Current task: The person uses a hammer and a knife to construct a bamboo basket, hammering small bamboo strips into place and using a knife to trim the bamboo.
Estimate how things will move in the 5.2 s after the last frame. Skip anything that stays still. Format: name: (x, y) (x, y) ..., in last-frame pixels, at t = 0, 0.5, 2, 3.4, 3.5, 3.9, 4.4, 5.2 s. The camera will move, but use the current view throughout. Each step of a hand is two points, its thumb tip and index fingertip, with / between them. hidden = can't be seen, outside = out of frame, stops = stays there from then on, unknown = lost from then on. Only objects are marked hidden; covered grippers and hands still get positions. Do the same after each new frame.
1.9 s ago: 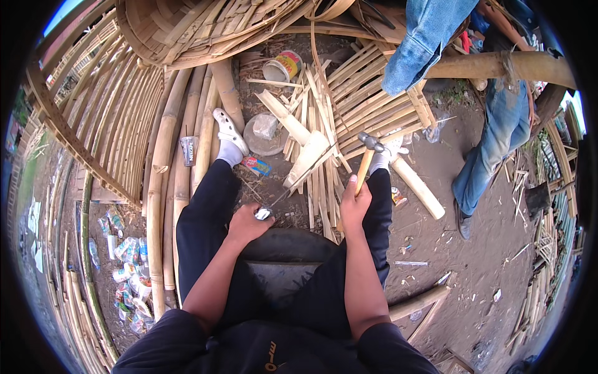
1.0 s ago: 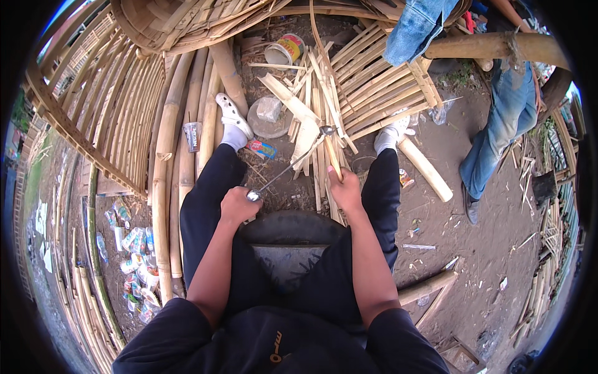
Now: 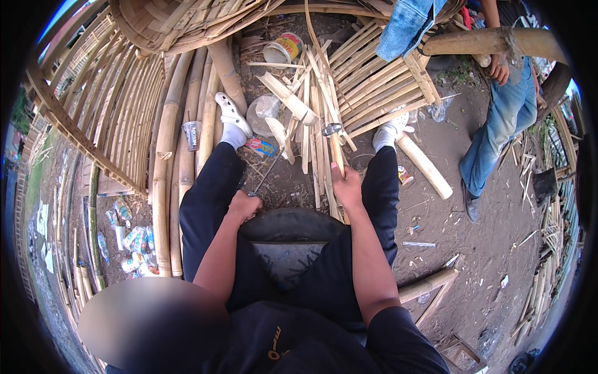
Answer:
hammer with wooden handle: (337, 154) (341, 158) (325, 141) (330, 181) (332, 163) (344, 109) (327, 169) (328, 152)
long-bladed knife: (268, 173) (260, 157) (283, 150) (272, 145) (273, 147) (283, 147) (283, 149) (286, 157)
short split bamboo piece: (280, 139) (267, 134) (302, 118) (276, 112) (283, 117) (293, 119) (296, 117) (305, 126)
left hand: (258, 204)/(253, 206) (254, 199)/(249, 202) (257, 178)/(250, 174) (257, 181)/(249, 178) (251, 180)/(245, 176) (257, 181)/(251, 177) (257, 181)/(249, 175) (259, 183)/(253, 178)
right hand: (334, 165)/(336, 177) (338, 169)/(340, 180) (328, 154)/(331, 146) (330, 180)/(338, 186) (332, 172)/(340, 181) (333, 120)/(339, 131) (327, 174)/(331, 189) (328, 163)/(328, 177)

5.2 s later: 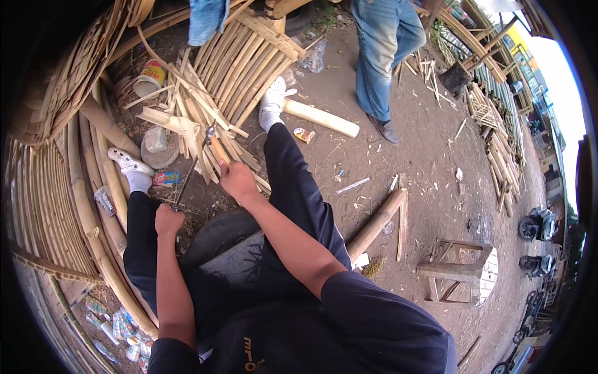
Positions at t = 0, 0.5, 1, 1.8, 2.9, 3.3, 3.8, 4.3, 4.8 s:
hammer with wooden handle: (219, 152) (213, 126) (216, 151) (209, 126) (210, 124) (214, 165) (221, 177) (216, 158) (237, 142)
short split bamboo piece: (192, 140) (188, 139) (192, 146) (168, 148) (180, 148) (171, 143) (171, 153) (174, 150) (181, 144)
left hand: (178, 213)/(171, 212) (183, 211)/(176, 212) (184, 215)/(176, 214) (173, 222)/(170, 225) (179, 221)/(172, 223) stops
right hand: (223, 162)/(231, 174) (215, 139)/(227, 149) (213, 155)/(226, 162) (211, 139)/(224, 147) (214, 136)/(226, 144) (220, 169)/(233, 172) (224, 178)/(237, 181) (220, 167)/(230, 171) (220, 148)/(226, 154)

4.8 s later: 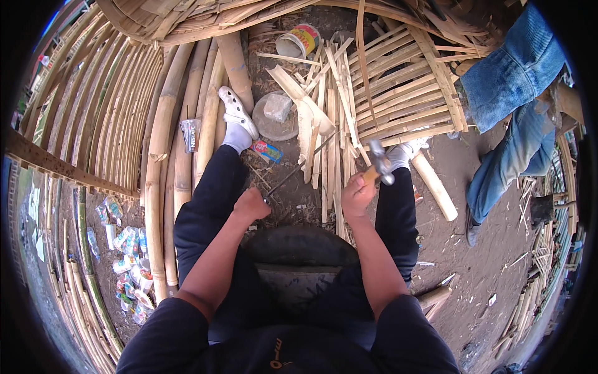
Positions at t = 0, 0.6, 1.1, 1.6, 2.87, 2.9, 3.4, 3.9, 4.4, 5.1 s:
hammer with wooden handle: (369, 176) (341, 168) (387, 185) (379, 163) (342, 164) (352, 159) (335, 181) (336, 170) (338, 161) (332, 158)
short split bamboo piece: (306, 133) (313, 138) (318, 141) (317, 145) (305, 137) (308, 135) (304, 133) (303, 136) stops
right hand: (352, 171)/(350, 178) (340, 179)/(346, 185) (367, 173)/(367, 177) (371, 174)/(371, 185) (347, 180)/(351, 190) (350, 174)/(353, 184) (333, 190)/(337, 200) (334, 178)/(338, 187) (330, 167)/(333, 174) (331, 172)/(337, 180)

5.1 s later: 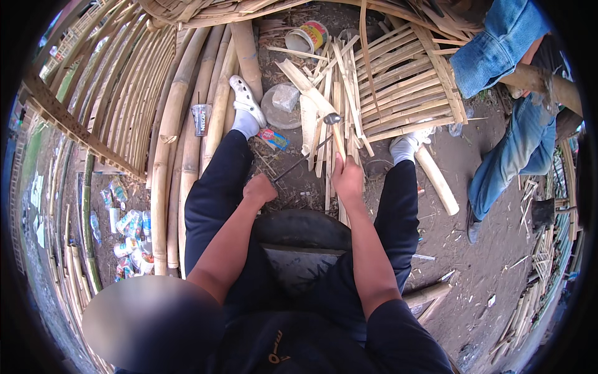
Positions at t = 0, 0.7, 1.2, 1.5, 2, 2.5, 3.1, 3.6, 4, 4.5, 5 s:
hammer with wooden handle: (339, 144) (333, 158) (331, 157) (327, 159) (327, 160) (327, 161) (332, 162) (365, 144) (383, 154) (389, 164) (381, 160)
short split bamboo piece: (308, 125) (297, 127) stops
right hand: (338, 156)/(343, 166) (333, 167)/(339, 175) (330, 165)/(336, 174) (326, 168)/(333, 176) (326, 167)/(333, 176) (326, 168)/(330, 178) (331, 164)/(327, 180) (372, 145)/(362, 168) (393, 155)/(380, 183) (402, 166)/(388, 197) (392, 158)/(380, 193)

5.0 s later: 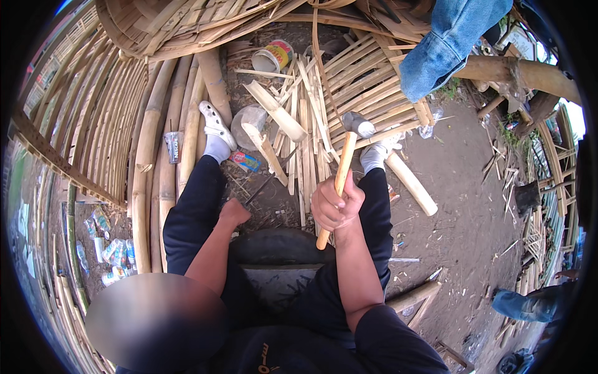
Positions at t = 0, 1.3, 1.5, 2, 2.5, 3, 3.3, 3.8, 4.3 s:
hammer with wooden handle: (342, 174) (306, 168) (298, 182) (299, 172) (306, 177) (303, 168) (322, 166) (315, 165) (300, 174)
short split bamboo piece: (265, 152) (271, 149) (262, 148) (268, 148) (256, 150) (270, 134) stops
left hand: (244, 214)/(239, 216) (249, 211)/(242, 209) (248, 212)/(242, 210) (249, 210)/(243, 209) (247, 210)/(241, 210) (244, 206)/(235, 201) stops
right hand: (352, 170)/(344, 205) (305, 174)/(307, 184) (298, 187)/(305, 198) (299, 178)/(306, 188) (306, 182)/(311, 192) (303, 165)/(303, 183) (328, 162)/(326, 186) (315, 166)/(313, 186) (298, 178)/(305, 190)

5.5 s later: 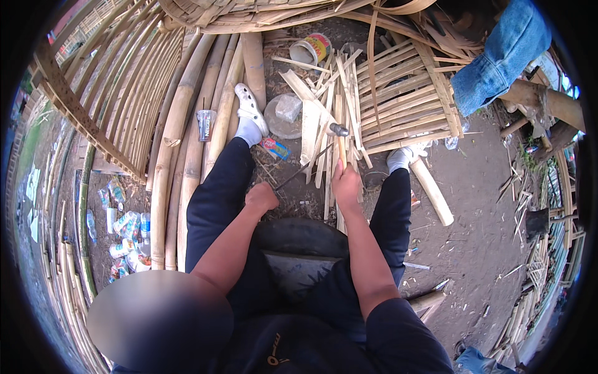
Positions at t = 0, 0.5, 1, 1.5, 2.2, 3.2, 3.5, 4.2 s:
hammer with wooden handle: (343, 153) (370, 152) (406, 236) (430, 250) hidden hidden hidden hidden
long-bladed knife: (299, 171) (296, 174) (288, 178) (294, 184) (300, 170) (291, 172) stops
short split bamboo piece: (309, 133) (304, 134) (303, 137) (312, 145) (307, 129) (298, 127) (302, 128) (293, 133)
thick bamboo pole section: hidden hidden (534, 264) (534, 264) (415, 171) (341, 161) (327, 168) (335, 154)
right hand: (335, 162)/(339, 174) (370, 158)/(371, 174) (404, 239)/(404, 243) (456, 258)/(468, 267) (413, 182)/(430, 184) (330, 188)/(340, 176) (329, 192)/(340, 185) (339, 188)/(345, 183)

